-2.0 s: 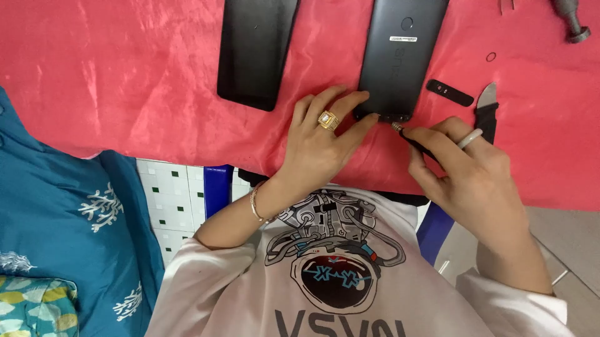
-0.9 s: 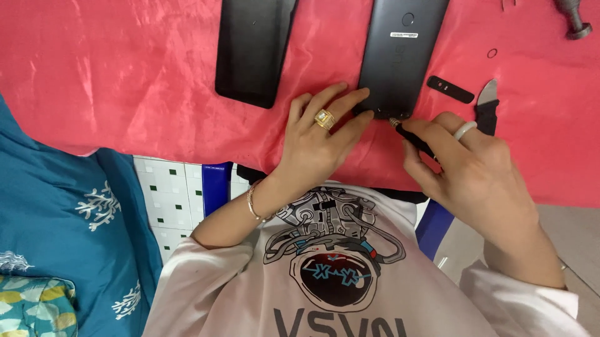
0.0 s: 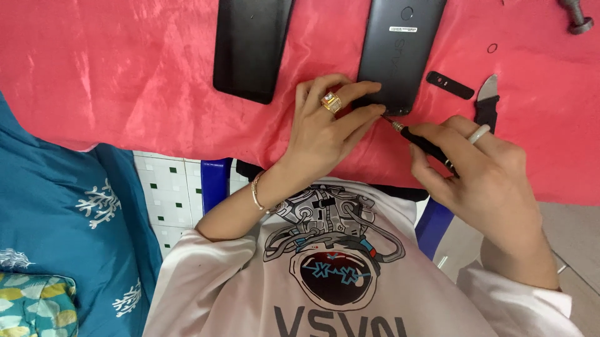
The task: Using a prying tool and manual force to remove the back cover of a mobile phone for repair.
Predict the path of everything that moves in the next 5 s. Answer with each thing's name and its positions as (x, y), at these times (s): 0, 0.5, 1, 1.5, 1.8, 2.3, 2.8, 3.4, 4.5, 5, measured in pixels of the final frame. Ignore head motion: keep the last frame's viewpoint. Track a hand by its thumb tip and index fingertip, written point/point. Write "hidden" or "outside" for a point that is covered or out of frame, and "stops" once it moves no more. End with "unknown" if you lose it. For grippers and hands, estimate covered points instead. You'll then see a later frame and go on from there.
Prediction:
black precision screwdriver: (424, 145) (428, 147) (429, 146) (423, 142) (417, 138) (411, 134) (387, 128) (384, 125) (379, 125) (383, 121)
left hand: (378, 110)/(381, 108) (380, 113)/(386, 109) (382, 114)/(387, 109) (378, 113)/(377, 100) (378, 112)/(374, 101) (375, 111)/(373, 104) (368, 112)/(367, 102) (364, 113)/(362, 102) (360, 118)/(359, 104) (360, 120)/(359, 105)
right hand: (417, 140)/(417, 128) (422, 143)/(422, 131) (423, 140)/(423, 132) (416, 137)/(416, 123) (409, 134)/(411, 119) (404, 130)/(406, 116) (387, 129)/(414, 139) (384, 132)/(400, 115) (384, 128)/(404, 126) (378, 123)/(418, 129)

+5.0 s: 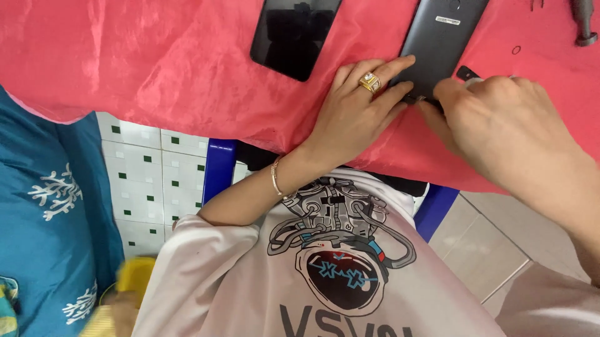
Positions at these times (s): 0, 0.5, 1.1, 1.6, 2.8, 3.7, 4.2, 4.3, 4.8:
black precision screwdriver: (431, 103) (440, 104) (446, 109) (497, 114) (496, 122) (492, 126) (480, 112) (478, 112) (475, 113)
left hand: (409, 100)/(409, 86) (408, 101)/(411, 85) (422, 100)/(419, 97) (420, 92)/(415, 94) (429, 91)/(421, 93) (429, 91)/(432, 80) (429, 93)/(433, 79) (431, 91)/(433, 80) (426, 92)/(426, 86)
right hand: (427, 104)/(467, 112) (430, 124)/(435, 96) (471, 118)/(442, 101) (497, 121)/(489, 105) (486, 125)/(494, 115) (478, 126)/(488, 115) (468, 114)/(473, 102) (466, 111)/(471, 103) (465, 118)/(469, 106)

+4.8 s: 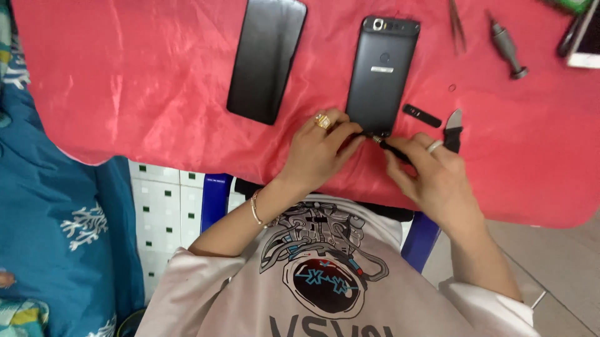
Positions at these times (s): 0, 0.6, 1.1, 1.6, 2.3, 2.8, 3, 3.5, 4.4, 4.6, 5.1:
black precision screwdriver: (393, 150) (378, 155) hidden hidden (387, 135) (404, 139) (421, 141) (444, 146) (434, 142) (434, 142) (416, 135)
left hand: (361, 133)/(359, 129) (356, 149)/(357, 137) (352, 70)/(353, 75) (366, 80)/(361, 71) (358, 132)/(361, 120) (366, 131)/(367, 122) (371, 127)/(366, 123) (360, 117)/(364, 124) (368, 124)/(363, 122) (357, 117)/(359, 122) (263, 77)/(268, 77)
right hand: (386, 154)/(387, 144) (381, 159)/(374, 150) (364, 142)/(395, 130) (427, 174)/(421, 134) (384, 141)/(380, 123) (400, 145)/(389, 135) (411, 143)/(405, 134) (434, 145)/(436, 141) (421, 136)/(425, 135) (420, 137)/(426, 136) (406, 131)/(407, 130)

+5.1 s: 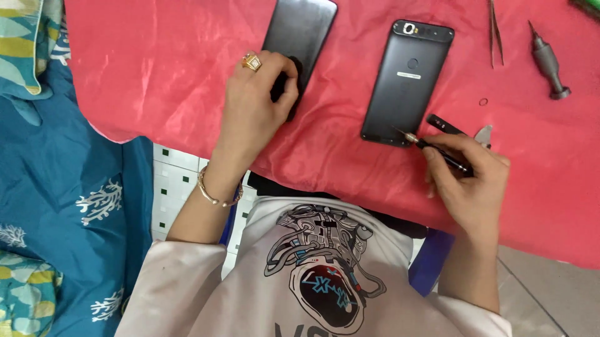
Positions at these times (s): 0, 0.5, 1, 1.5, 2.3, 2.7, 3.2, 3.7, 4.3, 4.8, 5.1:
black precision screwdriver: (437, 152) (314, 79) (317, 81) (369, 108) (452, 171) (455, 176) (451, 176) (433, 166) (419, 159) (398, 154) (393, 150)
left hand: (287, 76)/(292, 77) (255, 73)/(248, 57) (248, 71)/(246, 60) (315, 91)/(323, 59) (387, 139)/(389, 125) (399, 150)/(401, 136) (394, 155)/(405, 139) (396, 143)/(396, 138) (385, 139)/(382, 125) (377, 137)/(375, 133) (369, 138)/(371, 132)
right hand: (426, 146)/(428, 145) (309, 79)/(305, 69) (315, 82)/(309, 69) (360, 107)/(356, 92) (440, 168)/(446, 157) (443, 170)/(446, 162) (437, 173)/(439, 166) (422, 164)/(425, 155) (413, 157)/(412, 142) (399, 156)/(406, 145) (424, 154)/(412, 164)

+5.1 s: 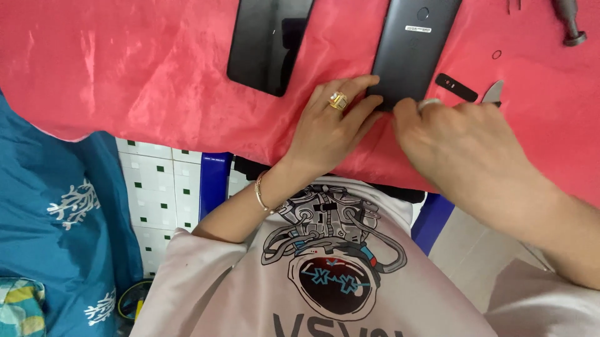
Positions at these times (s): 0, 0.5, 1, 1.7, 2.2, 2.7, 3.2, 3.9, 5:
black precision screwdriver: (406, 119) (394, 114) hidden hidden hidden hidden hidden (394, 117) (399, 117)
left hand: (376, 107)/(378, 99) (371, 108)/(371, 98) (366, 109)/(368, 100) (367, 110)/(368, 100) (365, 111)/(368, 101) (366, 113)/(365, 101) (360, 110)/(366, 101) stops
right hand: (442, 120)/(430, 132) (443, 123)/(425, 124) (445, 129)/(412, 122) (446, 127)/(424, 128) (444, 117)/(417, 113) (392, 117)/(427, 126) (422, 112)/(400, 119) (395, 132)/(425, 129) (432, 112)/(427, 128)

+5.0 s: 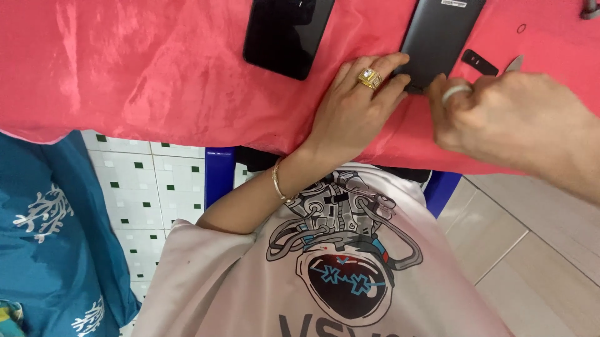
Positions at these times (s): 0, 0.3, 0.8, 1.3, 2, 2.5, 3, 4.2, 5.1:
black precision screwdriver: (437, 93) (439, 93) (440, 92) (440, 90) (445, 94) (448, 96) (525, 110) (511, 115) (515, 129)
left hand: (399, 89)/(404, 76) (404, 88)/(407, 78) (403, 89)/(407, 79) (404, 87)/(408, 74) (400, 86)/(407, 75) (413, 85)/(414, 77) (363, 81)/(362, 69) outside (329, 21)/(314, 15)
right hand: (480, 87)/(473, 104) (438, 101)/(465, 110) (474, 91)/(440, 79) (434, 95)/(464, 105) (468, 91)/(439, 78) (451, 103)/(469, 97) (517, 109)/(519, 87) (496, 109)/(507, 94) (502, 128)/(507, 104)

